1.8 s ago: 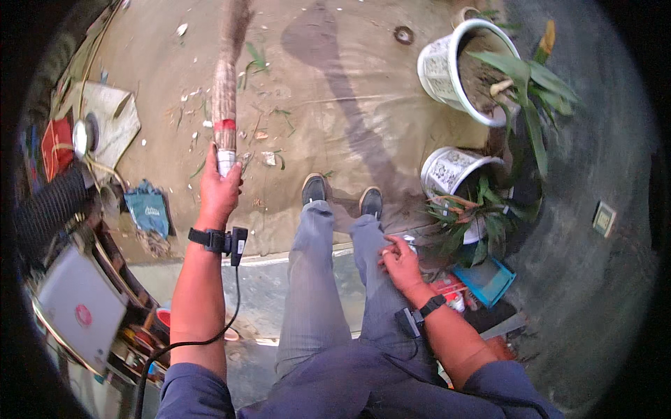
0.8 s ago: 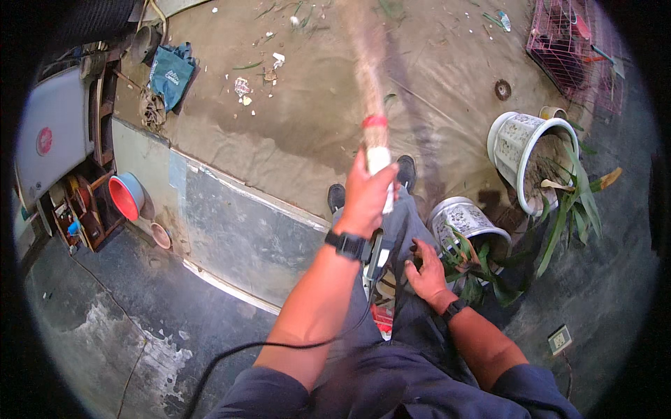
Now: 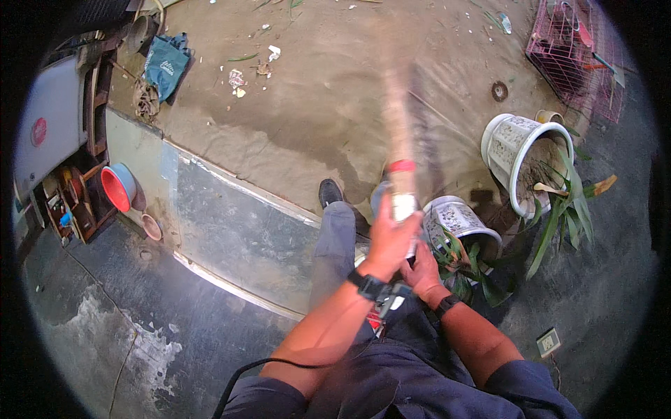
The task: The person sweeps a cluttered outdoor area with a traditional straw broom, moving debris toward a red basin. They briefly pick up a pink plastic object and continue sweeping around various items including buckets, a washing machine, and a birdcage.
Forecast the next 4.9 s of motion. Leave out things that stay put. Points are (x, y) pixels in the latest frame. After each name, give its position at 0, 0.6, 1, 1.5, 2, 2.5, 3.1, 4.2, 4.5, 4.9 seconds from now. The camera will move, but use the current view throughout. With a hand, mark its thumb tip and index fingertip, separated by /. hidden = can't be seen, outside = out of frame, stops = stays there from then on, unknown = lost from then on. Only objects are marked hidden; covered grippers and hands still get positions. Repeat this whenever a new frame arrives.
straw hand broom: (398, 131) (373, 98) (209, 167) (279, 57) (161, 135) (174, 65) (165, 70) (141, 83) (143, 82) (148, 85)
teal shopping bag: (167, 65) (167, 65) (167, 65) (167, 65) (167, 65) (167, 65) (181, 10) hidden hidden hidden
left hand: (416, 214)/(398, 190) (396, 166)/(384, 149) (252, 182)/(245, 181) (292, 135)/(283, 117) (186, 151)/(184, 150) (190, 112)/(185, 107) (171, 110)/(173, 106) (121, 134)/(126, 132) (128, 129)/(127, 122) (148, 107)/(149, 101)
right hand: (402, 260)/(411, 241) (408, 252)/(413, 231) (411, 226)/(416, 204) (356, 198)/(367, 174) (259, 150)/(266, 124) (254, 87)/(259, 65) (212, 97)/(221, 80) (136, 105)/(145, 109) (134, 111)/(141, 113) (125, 120)/(136, 121)

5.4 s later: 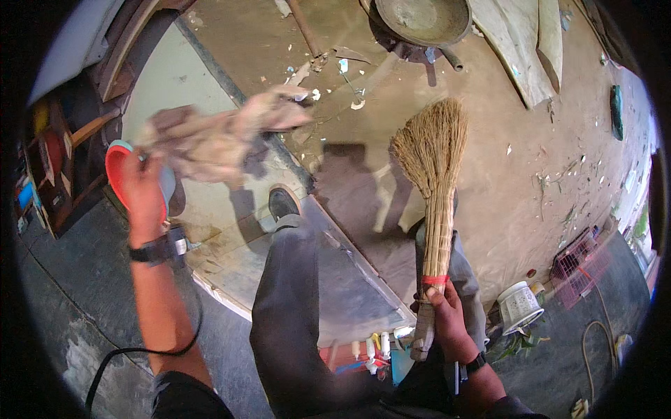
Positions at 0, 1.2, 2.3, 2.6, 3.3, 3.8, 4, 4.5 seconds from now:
straw hand broom: (438, 204) (359, 241) (430, 243) (478, 253) (446, 316) (320, 260) (212, 140) (241, 105)
crumpled beige rag: (215, 136) (118, 109) stops
left hand: (154, 156)/(142, 145) (385, 319)/(390, 311) (373, 333)/(377, 328) (375, 341)/(378, 336) (414, 360)/(414, 366) (340, 340)/(338, 333) (247, 263)/(226, 235) (224, 206)/(212, 161)
right hand: (430, 290)/(427, 279) (374, 355)/(387, 312) (424, 343)/(444, 301) (458, 335)/(477, 297) (434, 391)/(449, 348) (407, 368)/(413, 331) (447, 331)/(456, 310) (440, 330)/(443, 319)

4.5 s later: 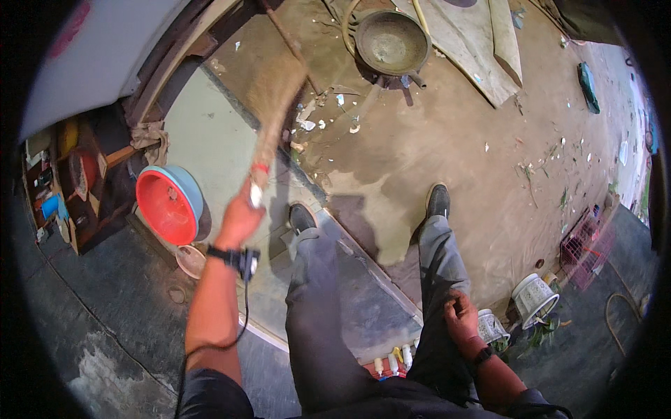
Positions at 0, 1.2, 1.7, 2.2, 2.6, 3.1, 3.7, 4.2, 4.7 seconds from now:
straw hand broom: (269, 131) (294, 192) (260, 80) (298, 134) (323, 129) (385, 162) (476, 184) (462, 207) (435, 233)
left hand: (259, 208)/(247, 174) (302, 281)/(290, 255) (258, 169)/(238, 133) (259, 214)/(256, 171) (302, 211)/(290, 174) (375, 246)/(360, 209) (442, 261)/(434, 223) (449, 284)/(432, 256) (424, 303)/(412, 283)
right hand: (449, 304)/(451, 294) (447, 298)/(451, 286) (448, 299)/(453, 288) (450, 301)/(453, 288) (451, 297)/(454, 285) (451, 300)/(454, 288) (475, 290)/(476, 277) (480, 298)/(478, 286) (478, 314)/(479, 300)

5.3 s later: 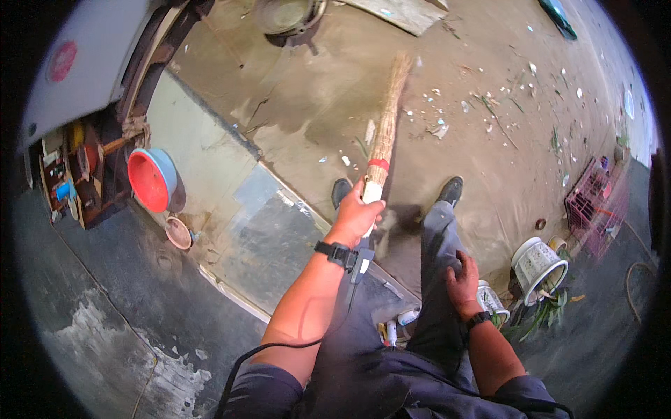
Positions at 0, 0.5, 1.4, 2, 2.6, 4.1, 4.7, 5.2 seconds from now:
straw hand broom: (386, 131) (399, 180) (537, 91) (528, 39) outside outside (578, 2) hidden
teal shopping bag: (558, 17) (558, 17) (558, 17) (558, 17) (558, 17) (558, 17) (558, 17) outside
left hand: (380, 206)/(371, 182) (421, 221)/(417, 221) (532, 138)/(524, 128) (530, 80)/(517, 62) (499, 2)/outside outside (580, 4)/(580, 10) (579, 2)/outside
right hand: (451, 271)/(459, 253) (460, 274)/(468, 256) (488, 251)/(494, 233) (501, 190)/(505, 178) (555, 115)/(557, 104) (554, 59)/(553, 59) (544, 32)/(541, 40) (542, 30)/(539, 39)

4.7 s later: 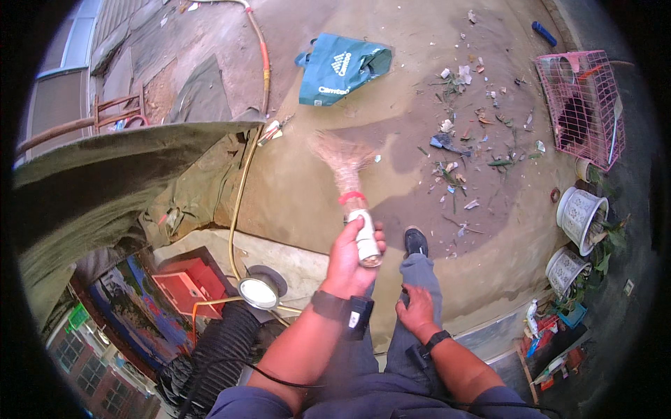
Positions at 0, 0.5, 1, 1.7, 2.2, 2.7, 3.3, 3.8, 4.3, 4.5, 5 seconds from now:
straw hand broom: (347, 178) (336, 91) (269, 119) (370, 199) (417, 239) (425, 233) (446, 261) (456, 176) (458, 212) (469, 299) (489, 262)
teal shopping bag: (342, 68) (307, 64) outside stops
left hand: (359, 218)/(369, 218) (341, 153)/(333, 140) (226, 170)/(231, 146) (314, 221)/(320, 199) (349, 285)/(358, 253) (378, 245)/(386, 224) (401, 283)/(410, 261) (407, 190)/(410, 171) (389, 254)/(399, 224) (409, 325)/(426, 297) (359, 265)/(358, 237)
right hand: (400, 302)/(405, 286) (397, 303)/(404, 288) (393, 304)/(402, 289) (381, 316)/(391, 305) (378, 328)/(388, 318) (368, 333)/(378, 325) (367, 330)/(380, 321) (370, 331)/(381, 323) (401, 274)/(393, 262) (431, 310)/(422, 304) (465, 264)/(459, 264)

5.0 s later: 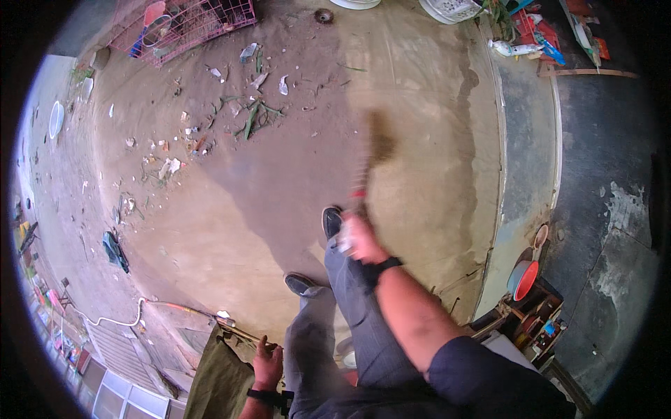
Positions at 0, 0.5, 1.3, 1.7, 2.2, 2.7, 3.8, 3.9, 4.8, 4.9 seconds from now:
straw hand broom: (365, 168) (368, 121) (262, 113) (351, 49) (308, 31) (406, 45) (290, 50) (302, 24) (317, 15) (290, 41)
left hand: (278, 349)/(264, 337) (263, 316)/(249, 302) (221, 270)/(214, 256) (223, 253)/(216, 241) (232, 243)/(225, 233) (235, 241)/(228, 233) (241, 243)/(233, 234) (243, 243)/(236, 234) stops
right hand: (347, 216)/(348, 221) (365, 175)/(373, 160) (267, 174)/(276, 159) (355, 96)/(366, 82) (324, 72)/(338, 57) (406, 81)/(415, 75) (333, 82)/(338, 64) (337, 57)/(346, 43) (333, 47)/(340, 44) (295, 76)/(303, 67)

